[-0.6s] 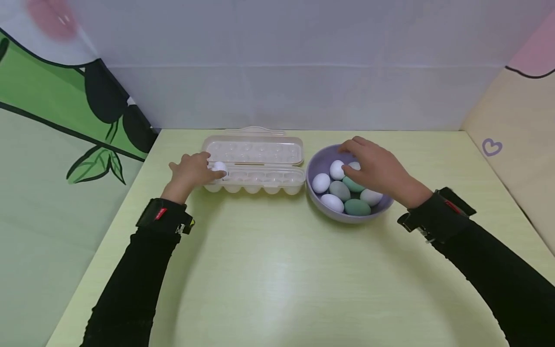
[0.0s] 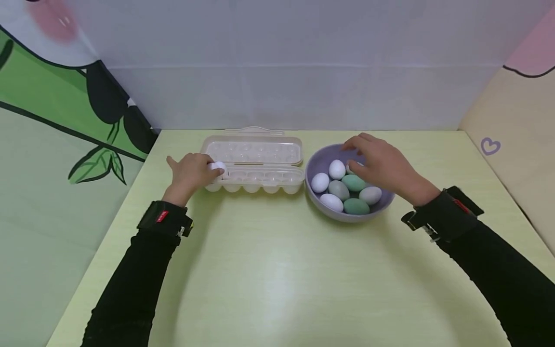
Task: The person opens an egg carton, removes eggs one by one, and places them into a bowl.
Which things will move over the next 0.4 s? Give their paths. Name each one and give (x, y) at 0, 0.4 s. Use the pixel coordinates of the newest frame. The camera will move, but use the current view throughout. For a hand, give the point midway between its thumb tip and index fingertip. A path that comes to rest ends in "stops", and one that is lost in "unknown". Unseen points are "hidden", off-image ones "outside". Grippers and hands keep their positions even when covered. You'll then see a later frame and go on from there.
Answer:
left hand: (211, 167) (228, 143)

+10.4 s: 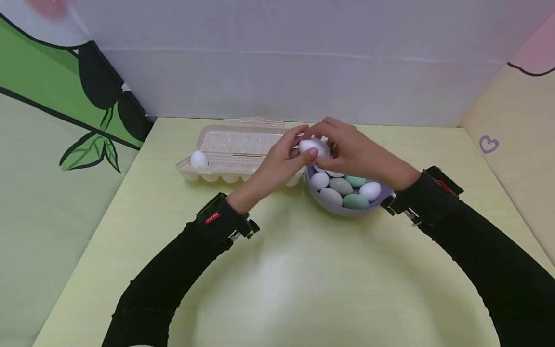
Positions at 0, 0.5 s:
white egg: (314, 150) (355, 142)
left hand: (304, 139) (265, 144)
right hand: (303, 151) (343, 143)

